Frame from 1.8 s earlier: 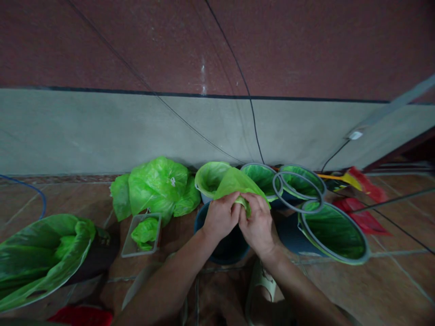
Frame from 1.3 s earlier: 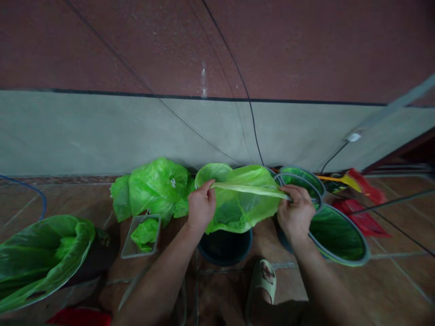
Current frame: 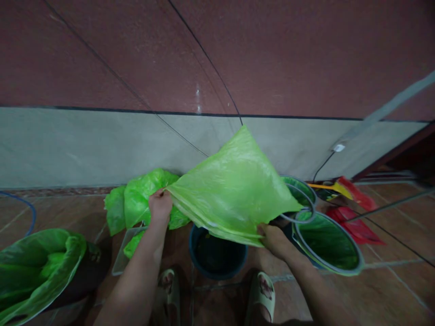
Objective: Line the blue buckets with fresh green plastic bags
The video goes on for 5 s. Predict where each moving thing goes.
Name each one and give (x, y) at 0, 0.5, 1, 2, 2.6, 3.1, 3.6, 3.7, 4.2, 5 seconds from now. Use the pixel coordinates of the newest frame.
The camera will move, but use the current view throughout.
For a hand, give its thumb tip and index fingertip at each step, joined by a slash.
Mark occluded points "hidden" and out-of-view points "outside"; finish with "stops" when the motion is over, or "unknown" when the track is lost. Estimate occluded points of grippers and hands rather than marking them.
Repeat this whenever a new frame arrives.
green plastic bag: (235, 190) (222, 218) (220, 221) (223, 223) (216, 260) (212, 256) (209, 240) (213, 224) (221, 218) (228, 218)
left hand: (172, 189)/(174, 191) (188, 199)/(190, 204) (203, 223)/(202, 227) (220, 222)/(218, 225) (201, 212)/(203, 206) (184, 199)/(183, 193) (172, 194)/(172, 189) (170, 192)/(169, 186) (173, 191)/(169, 187) (171, 189)/(169, 179)
right hand: (262, 235)/(258, 232) (251, 232)/(246, 226) (252, 229)/(247, 227) (241, 224)/(236, 220) (241, 234)/(238, 224) unknown

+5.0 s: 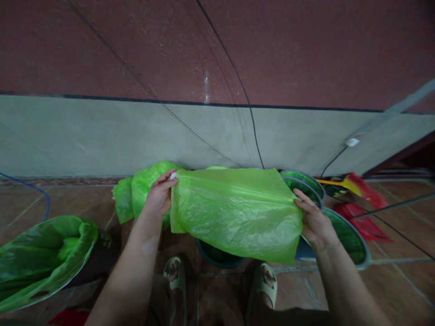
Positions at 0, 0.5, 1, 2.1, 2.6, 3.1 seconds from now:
green plastic bag: (236, 211) (235, 207) (237, 214) (232, 216) (212, 218) (209, 229)
left hand: (179, 181)/(177, 171) (176, 183)/(175, 171) (183, 199)/(188, 188) (180, 181)/(180, 185) (167, 186)/(167, 189) (204, 199)/(201, 199)
right hand: (294, 201)/(293, 190) (296, 203)/(294, 194) (284, 220)/(279, 207) (287, 200)/(285, 205) (261, 225)/(257, 215) unknown

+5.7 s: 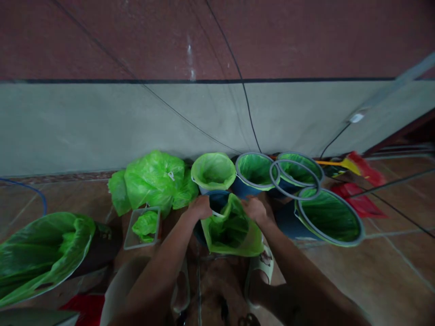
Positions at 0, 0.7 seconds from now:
left hand: (212, 213)/(212, 203) (234, 218)/(233, 207)

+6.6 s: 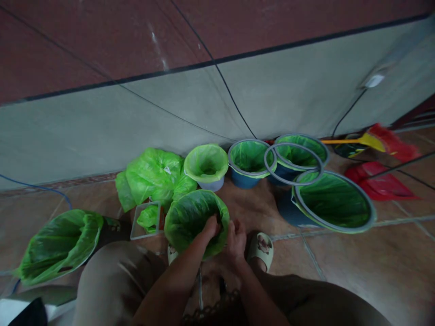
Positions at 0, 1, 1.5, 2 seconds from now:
green plastic bag: (196, 222) (194, 226) (201, 213) (203, 213)
blue bucket: (197, 225) (195, 227) (202, 215) (203, 215)
right hand: (231, 225)/(233, 221) (217, 195)/(215, 194) (227, 206)/(229, 205) unknown

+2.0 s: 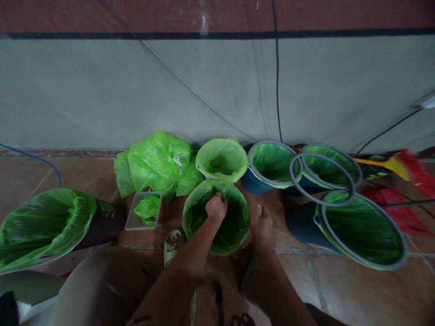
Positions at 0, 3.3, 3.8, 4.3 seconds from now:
gray plastic rim ring: (322, 179) (320, 177) (224, 222) (226, 195)
left hand: (225, 201)/(219, 195) (193, 204)/(191, 194) (191, 165)/(199, 175) (191, 165)/(190, 172)

